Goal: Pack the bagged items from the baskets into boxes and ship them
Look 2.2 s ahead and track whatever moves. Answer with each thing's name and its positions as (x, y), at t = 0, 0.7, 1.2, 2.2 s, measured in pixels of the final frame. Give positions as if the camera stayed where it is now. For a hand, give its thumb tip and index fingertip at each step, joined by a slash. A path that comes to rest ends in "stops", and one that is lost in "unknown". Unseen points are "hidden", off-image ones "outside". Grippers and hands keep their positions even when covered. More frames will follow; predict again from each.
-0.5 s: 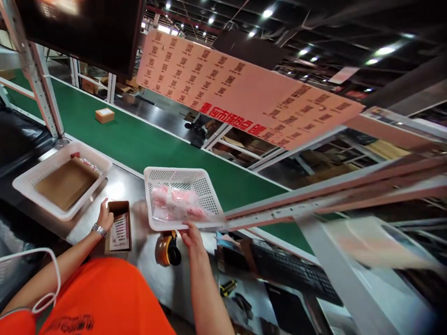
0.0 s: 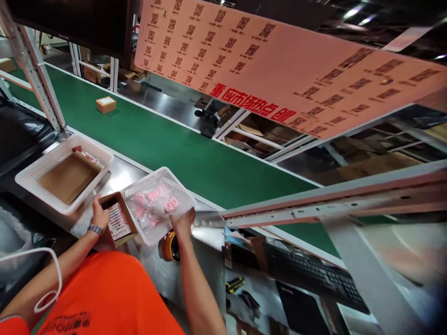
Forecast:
small open cardboard box: (117, 220) (124, 226) stops
bunch of bagged pink items: (145, 207) (153, 197) (147, 209) (119, 228)
left hand: (107, 211)/(100, 194) (110, 209)/(109, 206) (110, 212)/(110, 203) (112, 217)/(113, 205)
right hand: (167, 212)/(177, 206) (145, 225)/(150, 197) (152, 217)/(149, 204) (124, 241)/(120, 219)

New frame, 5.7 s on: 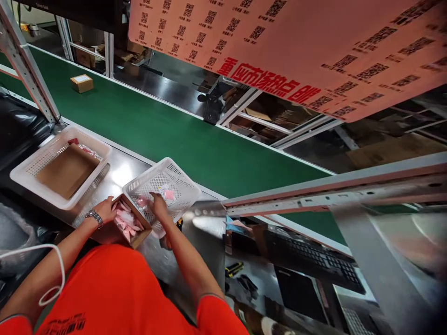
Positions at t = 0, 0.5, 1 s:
right hand: (149, 201)/(150, 194) (153, 205)/(152, 203) (168, 193)/(170, 195)

